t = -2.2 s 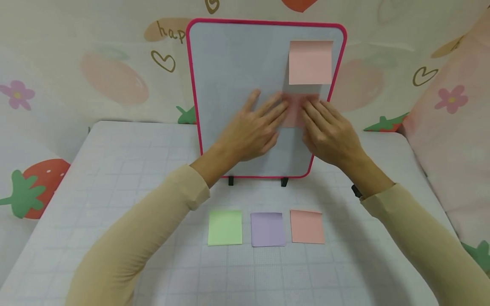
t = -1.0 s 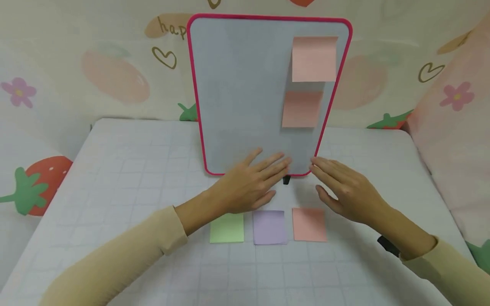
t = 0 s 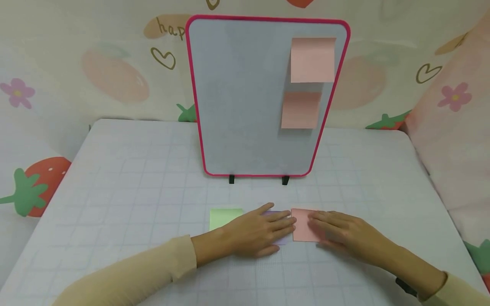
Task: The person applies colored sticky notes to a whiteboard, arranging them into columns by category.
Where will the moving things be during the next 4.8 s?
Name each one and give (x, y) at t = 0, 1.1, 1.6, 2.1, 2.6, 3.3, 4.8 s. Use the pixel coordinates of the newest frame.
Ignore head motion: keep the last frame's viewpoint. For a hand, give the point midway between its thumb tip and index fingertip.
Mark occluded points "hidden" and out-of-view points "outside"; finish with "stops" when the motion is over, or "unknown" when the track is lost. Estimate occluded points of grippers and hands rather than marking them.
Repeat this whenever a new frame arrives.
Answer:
pink sticky note: (306, 225) (306, 225) (305, 224) (306, 223) (307, 221) (307, 219) (305, 201)
right hand: (306, 228) (306, 228) (306, 229) (309, 227) (311, 227) (313, 221) (314, 198)

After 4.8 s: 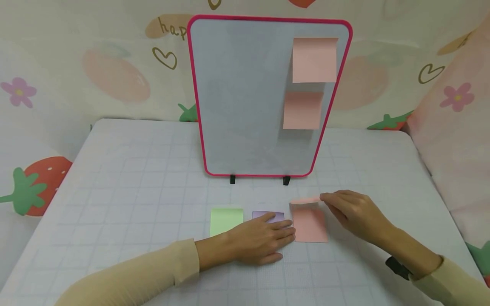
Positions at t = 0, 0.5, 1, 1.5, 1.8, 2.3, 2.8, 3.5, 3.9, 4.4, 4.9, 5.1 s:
pink sticky note: (306, 201) (300, 177) (294, 158) (294, 146) (296, 144) (297, 147) (296, 148) (296, 148) (296, 148) stops
right hand: (316, 199) (310, 179) (305, 163) (303, 153) (303, 153) (303, 155) (302, 157) (300, 158) (299, 158) (295, 160) (284, 154) (285, 153)

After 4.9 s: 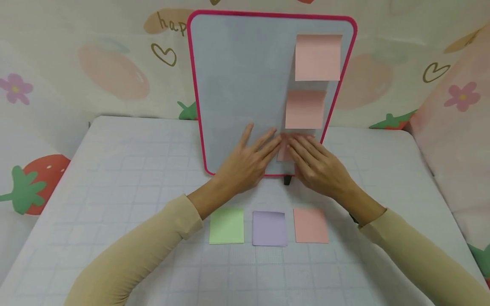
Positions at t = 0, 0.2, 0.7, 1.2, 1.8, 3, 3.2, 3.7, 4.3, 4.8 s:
left hand: (269, 154) (269, 154) (269, 153) (269, 153) (270, 154) (274, 154) (269, 154) (249, 164) (250, 209) (248, 229)
right hand: (286, 153) (286, 153) (298, 151) (304, 151) (289, 148) (307, 151) (307, 152) (309, 160) (285, 204) (278, 229)

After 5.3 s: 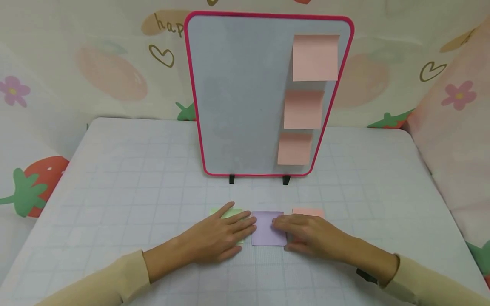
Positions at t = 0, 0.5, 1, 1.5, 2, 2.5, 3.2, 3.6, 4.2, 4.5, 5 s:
right hand: (274, 232) (273, 231) (273, 230) (274, 229) (273, 229) (273, 230) (274, 228) (275, 227) (277, 222) (275, 220) (275, 217)

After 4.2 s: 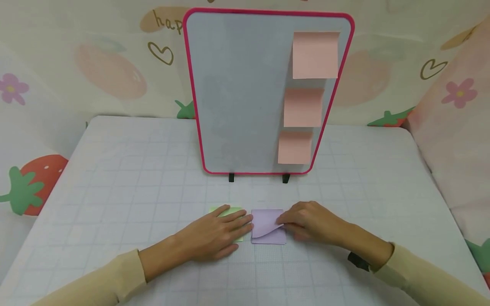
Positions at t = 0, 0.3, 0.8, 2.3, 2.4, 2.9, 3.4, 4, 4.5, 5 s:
purple sticky note: (268, 222) (267, 220) (266, 219) (267, 208) (266, 207) (267, 196) (267, 179) (261, 117) (262, 82) hidden
left hand: (243, 230) (242, 232) (241, 238) (245, 244) stops
right hand: (276, 221) (275, 218) (274, 216) (274, 200) (275, 199) (276, 191) (278, 175) (274, 122) (275, 89) unknown

